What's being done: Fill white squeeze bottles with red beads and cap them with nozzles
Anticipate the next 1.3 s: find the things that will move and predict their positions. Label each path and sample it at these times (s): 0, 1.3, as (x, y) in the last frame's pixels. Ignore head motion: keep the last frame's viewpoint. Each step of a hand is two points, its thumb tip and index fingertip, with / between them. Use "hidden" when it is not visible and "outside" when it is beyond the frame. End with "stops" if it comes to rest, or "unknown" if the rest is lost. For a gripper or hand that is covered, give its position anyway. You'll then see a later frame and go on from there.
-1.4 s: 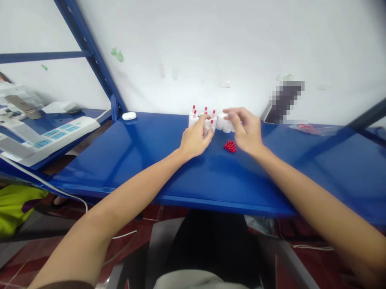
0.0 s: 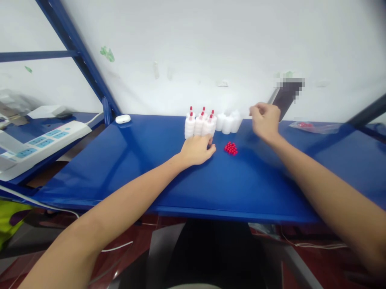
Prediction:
left hand: (213, 145)/(210, 145) (216, 151)/(215, 154)
right hand: (251, 111)/(250, 117) (240, 119)/(245, 120)

